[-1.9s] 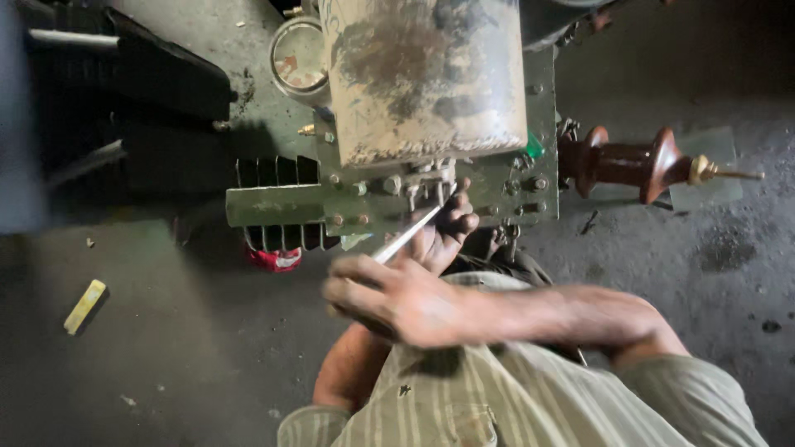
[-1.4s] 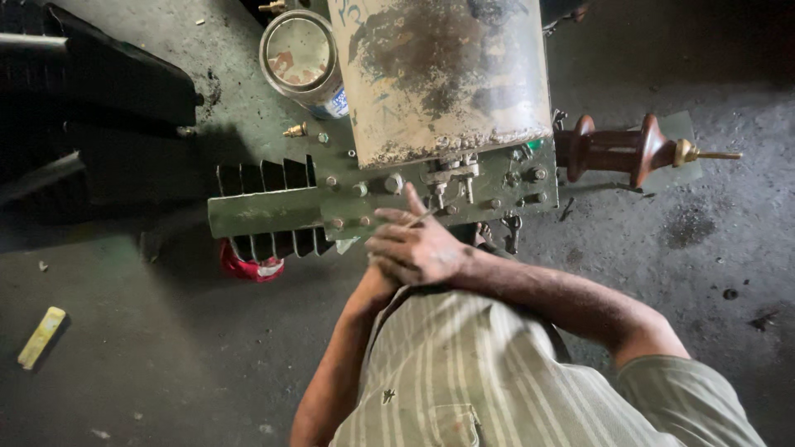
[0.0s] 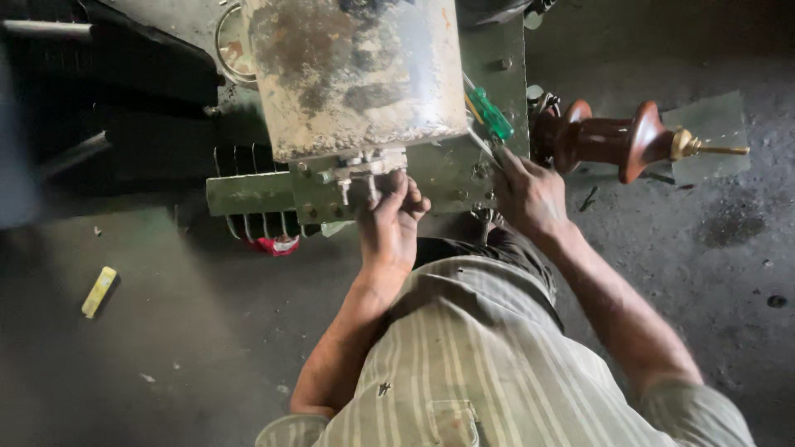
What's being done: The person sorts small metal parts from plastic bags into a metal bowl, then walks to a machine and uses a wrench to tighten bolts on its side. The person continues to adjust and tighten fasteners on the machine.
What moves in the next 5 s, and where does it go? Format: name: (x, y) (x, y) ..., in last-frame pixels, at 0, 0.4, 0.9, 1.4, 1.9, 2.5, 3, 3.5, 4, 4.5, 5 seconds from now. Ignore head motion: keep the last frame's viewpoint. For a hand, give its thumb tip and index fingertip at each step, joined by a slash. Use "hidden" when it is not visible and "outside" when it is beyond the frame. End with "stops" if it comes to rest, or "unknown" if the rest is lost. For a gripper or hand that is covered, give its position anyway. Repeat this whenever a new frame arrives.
long steel ring wrench: (488, 150) (470, 153) (447, 157) (458, 162) (460, 160) hidden hidden hidden hidden hidden hidden
left hand: (401, 178)/(402, 180) (385, 175)/(406, 177) (397, 176)/(410, 173) (401, 180)/(413, 175) (416, 175)/(427, 162) (417, 179)/(424, 166) (405, 169)/(411, 163) (411, 168)/(424, 158) (389, 190)/(408, 164) (388, 196)/(411, 181) (387, 192)/(409, 175)
right hand: (492, 174)/(492, 155) (437, 179)/(430, 147) (451, 184)/(446, 159) (459, 196)/(461, 168) (457, 200)/(463, 176) (444, 155)/(428, 158) (430, 159)/(419, 147) (433, 170)/(413, 168) (434, 193)/(415, 173) (444, 190)/(431, 177) (430, 186)/(422, 185)

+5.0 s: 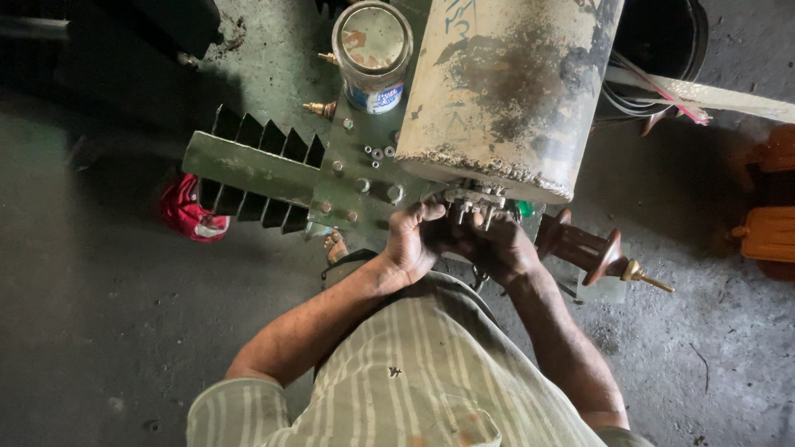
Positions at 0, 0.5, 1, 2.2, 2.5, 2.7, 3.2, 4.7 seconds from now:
left hand: (432, 207)/(452, 201) (428, 205)/(453, 194) (431, 214)/(460, 198) (432, 223)/(457, 217) (429, 217)/(453, 214) (433, 221)/(454, 216) (433, 218)/(456, 212) (424, 219)/(450, 218)
right hand: (475, 216)/(459, 213) (472, 215)/(461, 205) (476, 232)/(457, 211) (477, 239)/(451, 219) (465, 236)/(450, 219) (474, 239)/(456, 228) (474, 236)/(448, 220) (462, 246)/(442, 224)

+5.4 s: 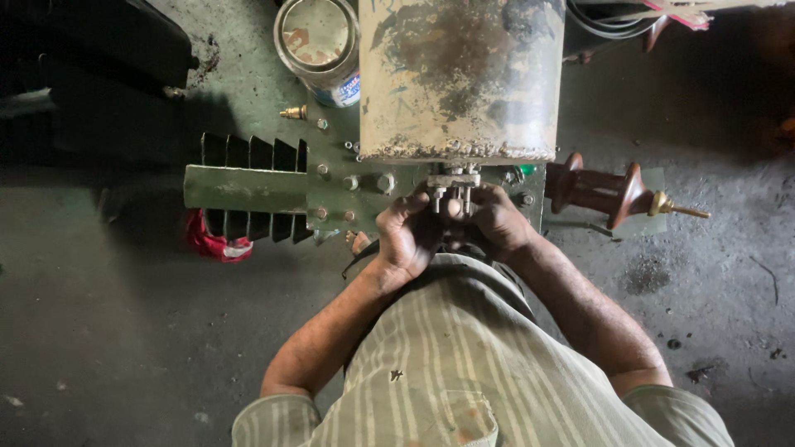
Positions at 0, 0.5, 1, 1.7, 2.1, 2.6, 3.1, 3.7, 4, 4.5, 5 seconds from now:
long steel ring wrench: hidden hidden hidden hidden hidden hidden (464, 283) (485, 269) (498, 259) (484, 268) (512, 292)
left hand: (417, 196)/(445, 181) (408, 193)/(425, 188) (395, 190)/(409, 175) (379, 198)/(398, 181) (381, 236)/(395, 221) (359, 253)/(368, 238) (353, 263)/(357, 246) (381, 242)/(382, 225) (386, 236)/(382, 226) (379, 235)/(367, 234) (374, 245)/(366, 242)
right hand: (456, 203)/(442, 197) (454, 216)/(460, 194) (475, 191)/(490, 176) (494, 209)/(515, 189) (434, 227)/(441, 217) (447, 195)/(455, 196) (457, 280)/(446, 264) (443, 262)/(439, 247) (465, 261)/(463, 244) (510, 264)/(508, 254) (532, 303)/(539, 288)

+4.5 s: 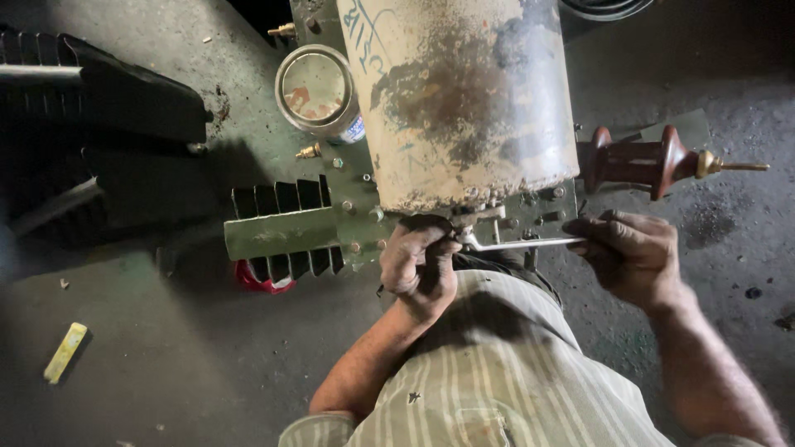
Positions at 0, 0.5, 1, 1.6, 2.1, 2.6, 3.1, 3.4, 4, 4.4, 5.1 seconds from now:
long steel ring wrench: (553, 242) (590, 260) (625, 252) (428, 229) (460, 232) (488, 235) (541, 234) (587, 192) (521, 217) (492, 197) (489, 189)
left hand: (446, 232)/(436, 233) (443, 241)/(437, 241) (450, 231)/(445, 230) (398, 337)/(392, 323) (454, 230)/(436, 203) (438, 220)/(427, 205) (437, 224)/(440, 214) (456, 223)/(445, 206) (428, 220)/(429, 202) (420, 209)/(408, 196) (398, 233)/(402, 205)
right hand: (578, 233)/(575, 224) (615, 268)/(621, 251) (755, 248)/(702, 231) (379, 253)/(390, 236) (437, 263)/(437, 257) (489, 243)/(485, 222) (565, 240)/(564, 232) (532, 257)/(527, 234) (521, 229)/(523, 220) (498, 202)/(501, 198) (492, 193)/(500, 184)

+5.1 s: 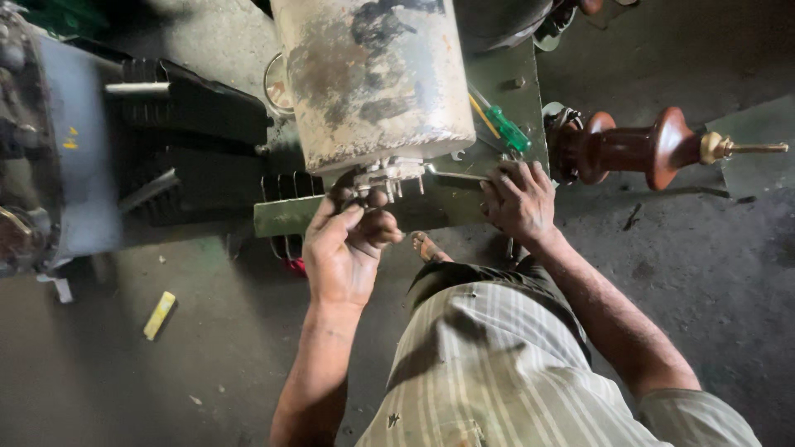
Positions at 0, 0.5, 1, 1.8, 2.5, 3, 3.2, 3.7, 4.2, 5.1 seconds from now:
long steel ring wrench: (478, 179) (492, 172) (493, 173) (486, 173) (498, 170) stops
small metal flange plate: (388, 175) (376, 173) (372, 170) (365, 167) (370, 172) (388, 201) (410, 209) (427, 221) (451, 240) (441, 230)
small metal nut: hidden hidden hidden hidden hidden hidden (391, 262) (395, 261) (355, 241) (356, 237)
left hand: (352, 209)/(359, 184) (378, 186)/(382, 170) (387, 186)/(376, 175) (374, 190)/(363, 175) (370, 207)/(387, 188) (374, 243)/(388, 240) (379, 259)/(394, 256) (388, 259)/(399, 256) (349, 240)/(360, 235) (346, 231)/(358, 229)
right hand: (487, 184)/(493, 174) (499, 180)/(503, 167) (496, 179)/(500, 165) (489, 178)/(494, 161) (432, 254)/(439, 228) (420, 217)/(412, 218) (433, 220)/(432, 225) (453, 234)/(449, 249) (465, 252)/(470, 262) (457, 252)/(457, 268)

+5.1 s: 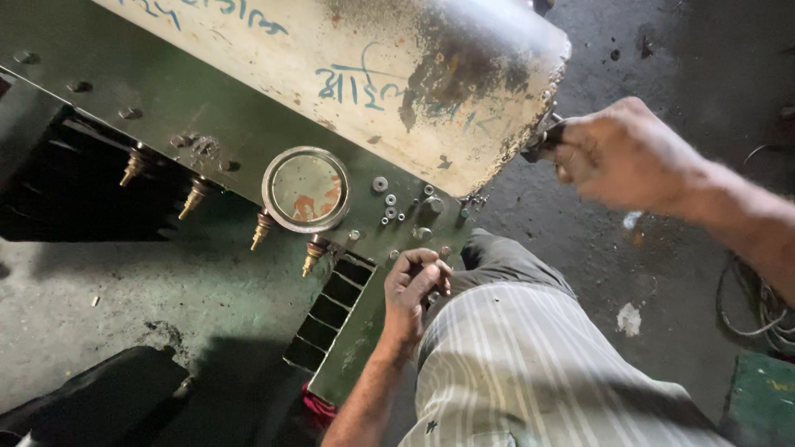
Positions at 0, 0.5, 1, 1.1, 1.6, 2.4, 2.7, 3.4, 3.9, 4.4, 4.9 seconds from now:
small metal flange plate: (547, 139) (538, 135) hidden hidden hidden (483, 144) (477, 139) (523, 130) (561, 112) (538, 134) (532, 129)
small metal nut: (442, 263) (434, 270) (450, 274) (462, 272) (458, 284) (450, 240) (441, 254) (424, 281) (426, 277) (424, 281) (434, 279)
left hand: (433, 268)/(434, 258) (428, 275)/(425, 262) (446, 283)/(441, 266) (460, 281)/(454, 262) (456, 291)/(448, 274) (446, 240)/(438, 235) (457, 262)/(450, 255) (418, 291)/(413, 277) (424, 286)/(420, 275) (419, 288)/(417, 277) (426, 284)/(425, 273)
right hand: (557, 149)/(562, 162) (538, 165)/(551, 161) unknown

